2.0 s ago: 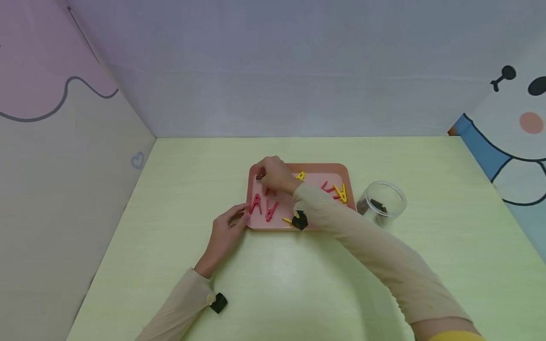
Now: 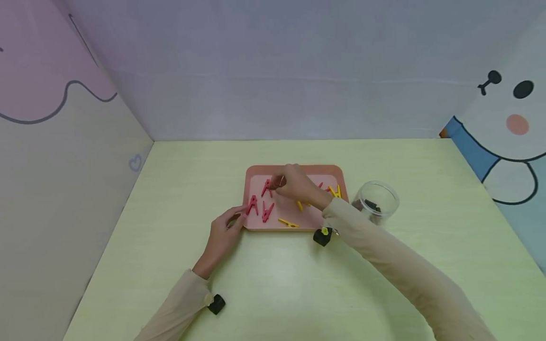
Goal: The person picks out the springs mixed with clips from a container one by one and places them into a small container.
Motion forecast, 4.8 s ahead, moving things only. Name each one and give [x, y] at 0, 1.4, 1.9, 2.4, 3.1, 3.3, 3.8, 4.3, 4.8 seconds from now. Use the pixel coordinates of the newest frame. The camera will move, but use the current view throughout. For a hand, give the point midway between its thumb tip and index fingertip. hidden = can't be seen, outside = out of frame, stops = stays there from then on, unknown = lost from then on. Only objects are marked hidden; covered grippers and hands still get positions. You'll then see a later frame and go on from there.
dark metal spring: [274, 188] [286, 197] [290, 201] [295, 203] [307, 202] [311, 202] [321, 201] [330, 201] [342, 200]
right hand: [271, 190] [282, 199] [287, 203] [293, 206] [305, 206] [309, 205] [319, 205] [329, 205] [342, 204]

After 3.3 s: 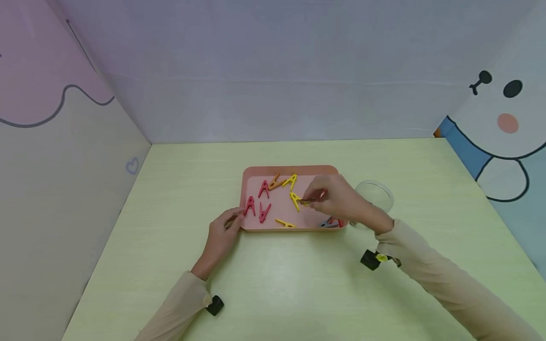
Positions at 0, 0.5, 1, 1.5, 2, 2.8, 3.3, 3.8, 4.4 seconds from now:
dark metal spring: [306, 202] [316, 201] [325, 200] [337, 199] [347, 199] [364, 200] stops
right hand: [305, 204] [314, 204] [324, 204] [336, 203] [347, 203] [365, 203] [369, 203] [369, 204] [365, 205]

